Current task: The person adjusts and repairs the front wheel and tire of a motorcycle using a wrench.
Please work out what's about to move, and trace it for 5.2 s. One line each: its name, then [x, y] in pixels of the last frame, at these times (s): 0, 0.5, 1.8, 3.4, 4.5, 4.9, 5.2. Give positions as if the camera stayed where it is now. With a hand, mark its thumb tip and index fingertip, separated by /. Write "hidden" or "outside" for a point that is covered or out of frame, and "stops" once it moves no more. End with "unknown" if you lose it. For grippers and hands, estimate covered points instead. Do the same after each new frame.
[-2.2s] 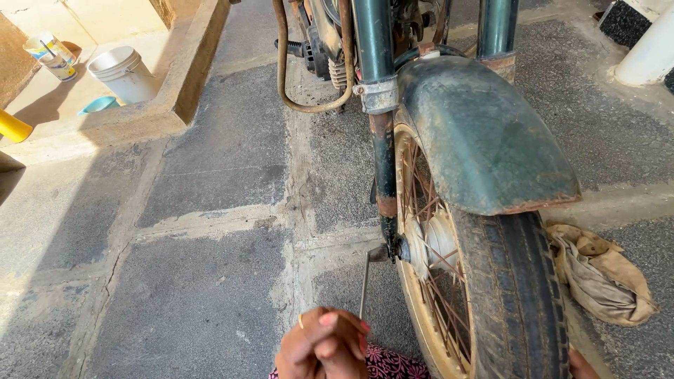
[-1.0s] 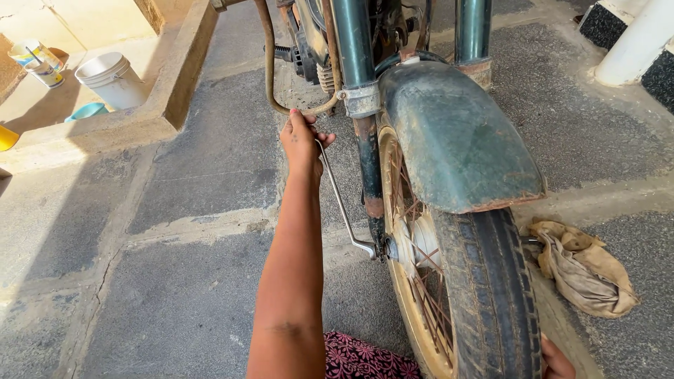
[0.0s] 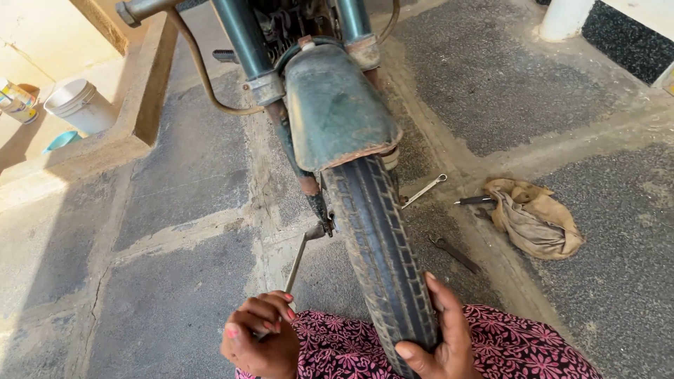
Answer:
long offset ring wrench: [296, 267] [272, 199] [320, 259] [297, 190] [272, 225] [284, 242] [283, 246]
left hand: [231, 327]/[263, 329] [192, 174]/[228, 179] [308, 266]/[323, 277] [249, 141]/[254, 140] [204, 214]/[234, 236] [219, 251]/[249, 274] [216, 250]/[245, 276]
right hand: [404, 341]/[430, 276] [401, 330]/[428, 272] [491, 297]/[478, 286] [514, 293]/[504, 278] [477, 284]/[471, 266] [440, 319]/[468, 271] [431, 319]/[460, 271]

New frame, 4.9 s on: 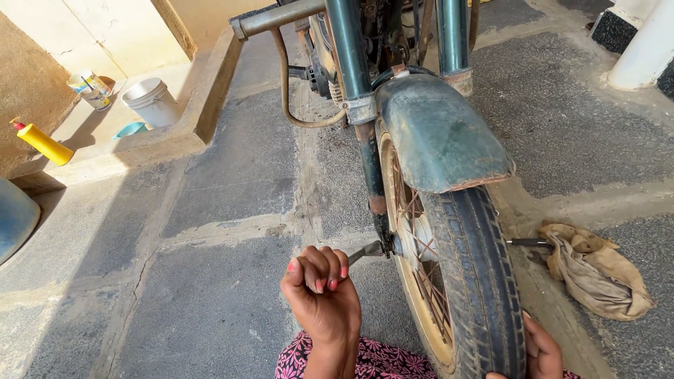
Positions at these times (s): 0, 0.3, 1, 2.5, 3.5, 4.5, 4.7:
long offset ring wrench: [352, 259] [350, 263] [350, 253] [356, 253] [358, 267] [350, 272] [354, 275]
left hand: [288, 260]/[313, 288] [285, 258]/[309, 289] [302, 225]/[315, 261] [312, 299]/[326, 320] [314, 287]/[330, 316] [309, 319]/[327, 339] [313, 337]/[329, 353]
right hand: [493, 365]/[528, 317] [483, 363]/[520, 316] [479, 350]/[514, 306] [538, 345]/[520, 340] [531, 332]/[519, 306] [541, 328]/[525, 321] [552, 338]/[534, 327]

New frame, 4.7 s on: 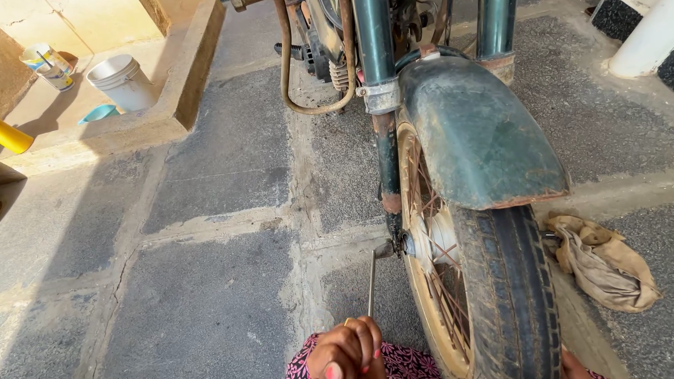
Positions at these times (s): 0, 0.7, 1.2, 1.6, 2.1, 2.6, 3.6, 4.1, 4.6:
long offset ring wrench: [372, 291] [374, 307] [381, 311] [376, 299] [374, 297] [367, 288] [376, 314] [367, 310] [377, 336]
left hand: [332, 364]/[347, 377] [334, 362]/[351, 378] [343, 350]/[357, 372] [323, 327]/[344, 355] [334, 352]/[349, 369] [327, 363]/[340, 372] [337, 349]/[353, 371] [311, 340]/[331, 367] outside
right hand: [551, 335]/[532, 323] [502, 367]/[542, 322] [501, 372]/[537, 324] [503, 365]/[540, 320] [499, 365]/[538, 320] [543, 332]/[524, 325] [504, 374]/[536, 317] stops

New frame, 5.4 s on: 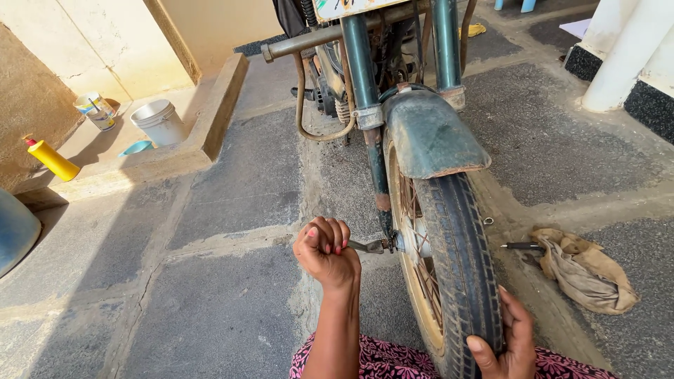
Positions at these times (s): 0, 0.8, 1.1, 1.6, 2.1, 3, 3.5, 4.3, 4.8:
long offset ring wrench: [356, 245] [346, 230] [348, 229] [363, 231] [363, 234] [359, 236] [362, 240] stops
left hand: [311, 227]/[323, 250] [297, 196]/[305, 219] [299, 196]/[308, 221] [324, 192]/[331, 216] [319, 204]/[331, 230] [316, 211]/[325, 236] [315, 229]/[326, 254] stops
right hand: [474, 330]/[504, 290] [473, 333]/[500, 292] [474, 333]/[503, 292] [472, 334]/[501, 291] [475, 334]/[504, 293] [470, 341]/[505, 301] [479, 349]/[501, 309] [472, 338]/[506, 301] [474, 338]/[509, 301]

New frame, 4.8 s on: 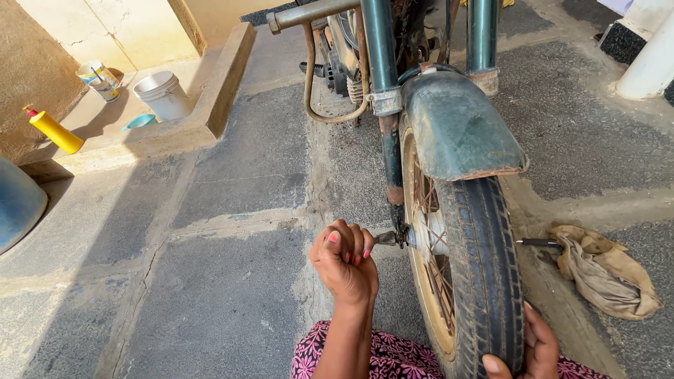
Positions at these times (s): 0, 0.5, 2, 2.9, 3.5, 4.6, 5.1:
long offset ring wrench: [376, 240] [365, 237] [332, 280] [332, 280] [332, 280] [352, 286] outside
left hand: [331, 231]/[341, 258] [313, 209]/[325, 238] [367, 229]/[366, 241] [390, 236]/[387, 238] [384, 232]/[381, 234] [316, 245]/[353, 238] outside
right hand: [491, 346]/[531, 308] [490, 347]/[529, 308] [490, 339]/[523, 300] [485, 336]/[518, 292] [468, 338]/[500, 290] outside/[572, 356] outside

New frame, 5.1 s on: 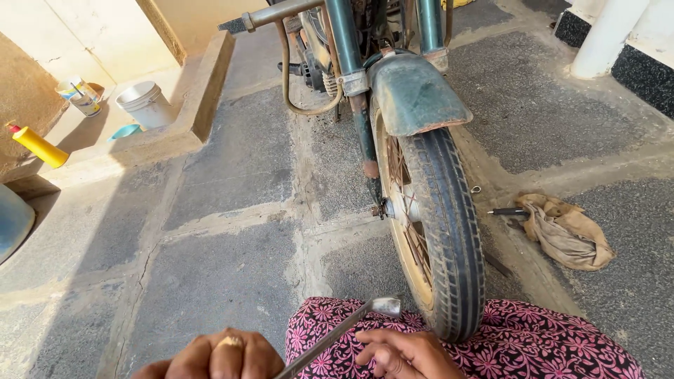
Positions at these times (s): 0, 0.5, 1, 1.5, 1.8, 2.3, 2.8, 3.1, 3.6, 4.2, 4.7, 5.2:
long offset ring wrench: [324, 343] [494, 335] [622, 195] [475, 223] [474, 223] [474, 223] [473, 224] [471, 224] [470, 222] [469, 226] [473, 239] [472, 242]
left hand: [158, 360]/outside [243, 345]/outside [473, 300]/[451, 281] [489, 288]/[431, 263] [488, 288]/[436, 264] [489, 287]/[440, 265] [488, 289]/[440, 266] [489, 289]/[440, 267] [488, 292]/[442, 269] [483, 284]/[440, 267] [497, 285]/[423, 252] [487, 279]/[399, 245]
right hand: [377, 349]/[366, 334] [526, 332]/[502, 296] [605, 205]/[607, 190] [480, 221]/[472, 220] [479, 218]/[466, 218] [478, 220]/[466, 219] [477, 221]/[465, 220] [473, 222]/[461, 221] [473, 221]/[461, 219] [473, 223]/[463, 219] [492, 284]/[494, 266] [481, 277]/[482, 279]

